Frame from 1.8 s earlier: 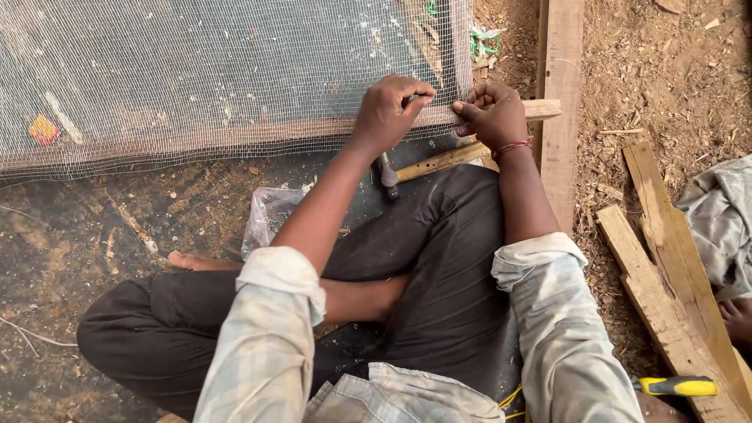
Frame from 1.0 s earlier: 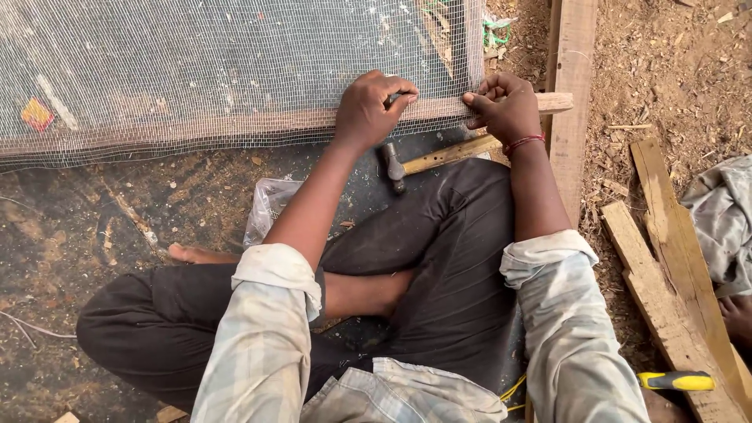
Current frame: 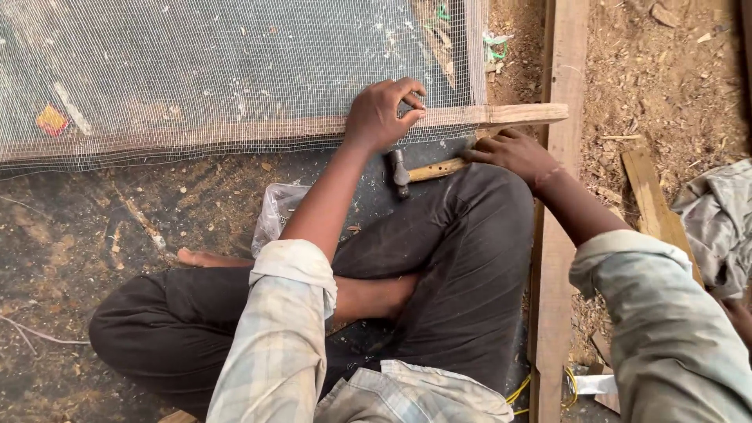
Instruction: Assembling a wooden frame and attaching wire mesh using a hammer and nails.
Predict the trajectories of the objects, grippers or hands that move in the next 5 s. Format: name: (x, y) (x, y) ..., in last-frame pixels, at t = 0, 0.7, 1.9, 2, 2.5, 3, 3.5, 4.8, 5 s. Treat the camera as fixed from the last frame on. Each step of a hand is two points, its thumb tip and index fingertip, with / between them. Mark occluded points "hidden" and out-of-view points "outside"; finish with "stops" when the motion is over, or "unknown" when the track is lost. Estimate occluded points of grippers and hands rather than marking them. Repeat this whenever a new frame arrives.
wooden-handled hammer: (437, 170) (562, 110) (490, 97) (469, 121) (472, 115) (468, 122) (474, 105) (471, 121) (468, 122)
wooden frame: (282, 128) (250, 132) (247, 135) (250, 135) (257, 140) (257, 137) (245, 137) (260, 140) (210, 152)
wire mesh sheet: (241, 71) (203, 83) (199, 99) (204, 101) (212, 103) (213, 106) (202, 107) (221, 113) (175, 85)
left hand: (425, 111)/(421, 96) (424, 109)/(416, 94) (434, 140)/(416, 70) (435, 140)/(416, 70) (435, 145)/(415, 69) (433, 142)/(414, 69) (432, 148)/(415, 66) (428, 155)/(416, 65) (418, 151)/(408, 83)
right hand: (479, 170)/(464, 144) (578, 168)/(589, 133) (511, 149)/(514, 108) (501, 163)/(492, 123) (504, 155)/(495, 122) (500, 158)/(492, 126) (506, 139)/(496, 109) (508, 155)/(494, 124) (502, 157)/(491, 119)

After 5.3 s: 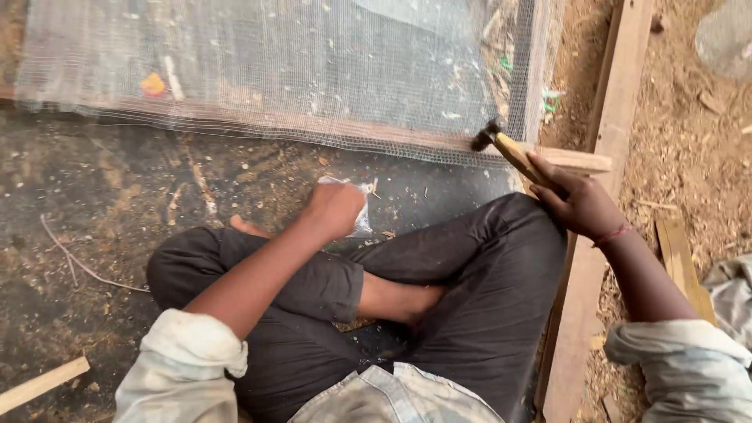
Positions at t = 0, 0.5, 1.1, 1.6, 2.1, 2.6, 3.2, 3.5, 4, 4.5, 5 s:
wooden-handled hammer: (515, 155) (514, 152) (513, 154) (513, 152) (514, 152) (555, 151) (569, 148) (574, 147) (596, 149) (590, 137) (572, 134)
wooden frame: (305, 123) (305, 123) (305, 123) (305, 123) (305, 123) (305, 123) (305, 123) (409, 99) (412, 100) (404, 101) (402, 101)
clear plastic bag of nails: (356, 208) (341, 210) (371, 203) (365, 200) (365, 203) (358, 186) stops
left hand: (345, 213)/(347, 212) (327, 217)/(327, 215) (347, 195)/(347, 195) (354, 193)/(355, 193) (350, 194)/(353, 197) (363, 182)/(358, 188) (519, 130)/(522, 125) (525, 125)/(524, 124) (526, 127)/(522, 124) (525, 127)/(522, 125) (523, 131)/(517, 112)
right hand: (534, 193)/(532, 154) (532, 191)/(529, 153) (532, 193)/(529, 155) (531, 192)/(530, 154) (532, 193)/(531, 155) (567, 192)/(571, 155) (565, 189)/(585, 153) (566, 190)/(589, 157) (583, 193)/(612, 162) (591, 184)/(612, 147) (586, 181)/(592, 143)

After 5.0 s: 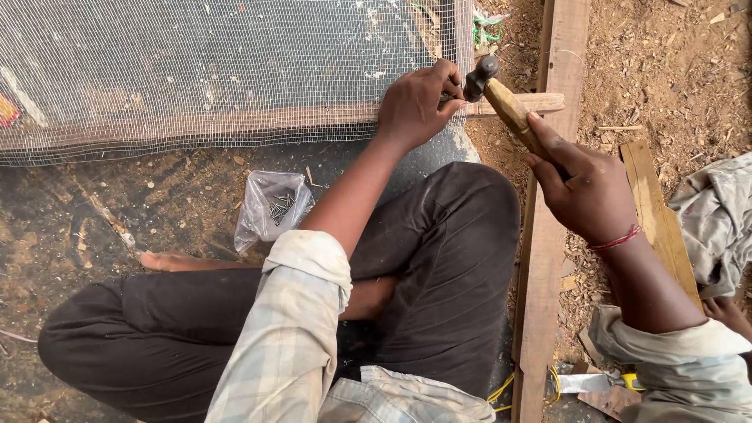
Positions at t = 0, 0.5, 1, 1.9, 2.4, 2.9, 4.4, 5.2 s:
wooden-handled hammer: (508, 108) (533, 102) (574, 103) (626, 95) (559, 81) (627, 68) (519, 202) (519, 202)
wooden frame: (282, 119) (285, 118) (286, 117) (284, 116) (288, 116) (284, 117) (256, 121) (219, 125)
wire mesh sheet: (235, 68) (235, 68) (241, 73) (238, 73) (243, 75) (241, 75) (205, 53) (193, 23)
left hand: (462, 101)/(452, 81) (461, 100)/(450, 81) (466, 126)/(459, 60) (465, 137)/(456, 54) (462, 139)/(457, 53) (461, 142)/(458, 53) (468, 130)/(461, 54) (425, 148)/(397, 84)
right hand: (528, 160)/(530, 116) (536, 161)/(552, 119) (554, 166)/(574, 133) (580, 161)/(618, 121) (567, 144)/(587, 103) (617, 146)/(641, 103) (526, 217)/(532, 208) (524, 132)/(533, 110)

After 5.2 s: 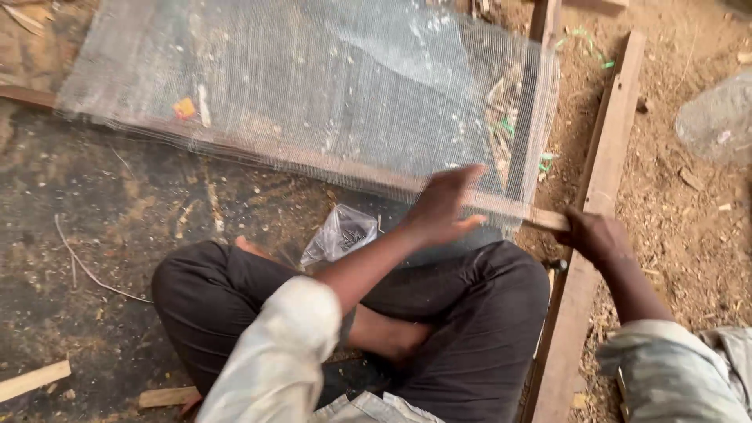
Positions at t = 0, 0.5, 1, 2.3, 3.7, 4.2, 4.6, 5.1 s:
wooden frame: (317, 162) (319, 179) (428, 161) (400, 194) (279, 203) (188, 234) (187, 248) (191, 247)
wire mesh sheet: (323, 94) (331, 115) (412, 120) (353, 133) (240, 94) (115, 115) (92, 143) (92, 171)
left hand: (477, 219)/(468, 166) (255, 193)/(266, 185) (291, 84)/(292, 70) (270, 316)/(310, 349) (14, 246)/(37, 263) (317, 396)/(290, 324) (299, 396)/(279, 338) (301, 388)/(283, 334)
right hand: (554, 235)/(562, 220) (600, 289)/(619, 288) (502, 422)/(526, 398) (584, 254)/(590, 251) (442, 273)/(444, 280) (303, 324)/(296, 335) (347, 325)/(356, 282) (381, 326)/(372, 313)

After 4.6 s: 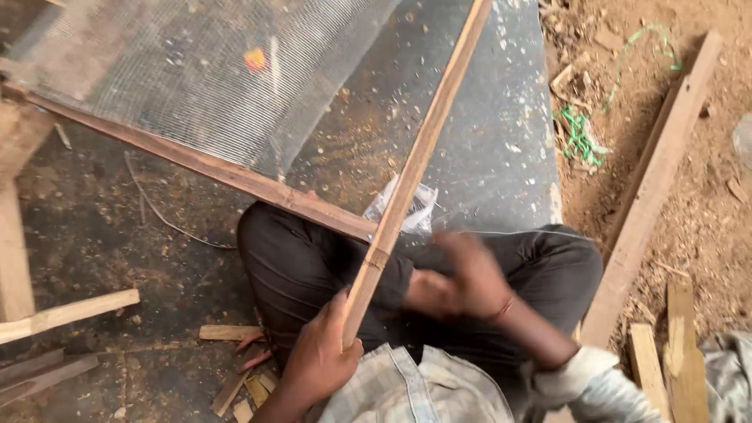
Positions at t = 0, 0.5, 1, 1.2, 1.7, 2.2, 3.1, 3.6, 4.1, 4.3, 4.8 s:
wooden frame: (270, 188) (275, 188) (280, 179) (270, 180) (272, 178) (339, 151) (369, 110) (351, 97) (361, 91) (356, 91) (336, 102)
wire mesh sheet: (206, 71) (202, 98) (221, 70) (225, 58) (236, 51) (319, 29) (368, 9) (346, 9) (344, 1) outside (422, 16)
thin loose wire strand: (523, 233) (511, 252) hidden hidden hidden hidden hidden hidden hidden hidden hidden
left hand: (358, 341)/(344, 285) (361, 334)/(347, 283) (363, 333)/(343, 281) (370, 334)/(344, 282) (359, 328)/(346, 280) (331, 324)/(329, 283) (129, 107)/(126, 81) (311, 83)/(307, 95) (300, 97)/(277, 108) (298, 99)/(279, 106) (300, 104)/(289, 102)
right hand: (413, 282)/(427, 244) (430, 292)/(422, 279) (644, 231)/(643, 229) (636, 232)/(650, 224) (482, 57)/(442, 81) (531, 81)/(487, 92) (380, 141)/(375, 140) (560, 136)/(611, 87) (563, 126)/(591, 81) (567, 119)/(584, 91) (563, 165)/(575, 153)

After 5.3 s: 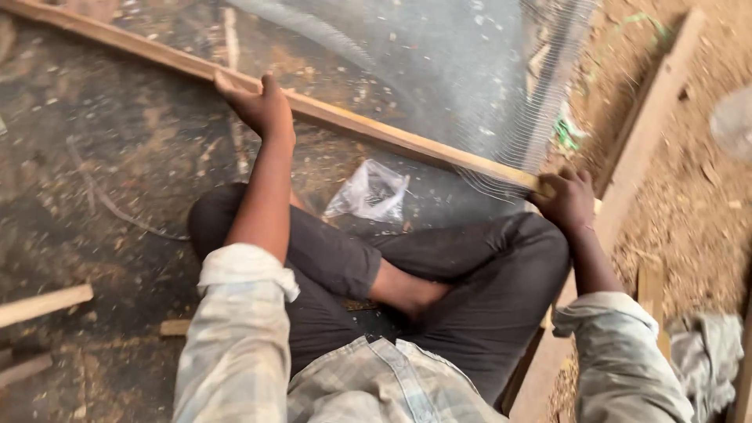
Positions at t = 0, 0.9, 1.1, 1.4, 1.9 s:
wooden frame: (323, 112) (354, 129) stops
wire mesh sheet: (435, 65) (385, 28) (362, 31) (360, 54) (359, 84)
left hand: (270, 77)/(226, 73) (322, 41)/(360, 56) (322, 85)/(324, 95) (315, 118)/(293, 126) (320, 117)/(278, 126)
right hand: (526, 194)/(543, 179) (472, 148)/(505, 107) (447, 147)/(474, 100) (400, 188)/(421, 117) (393, 191)/(386, 172)

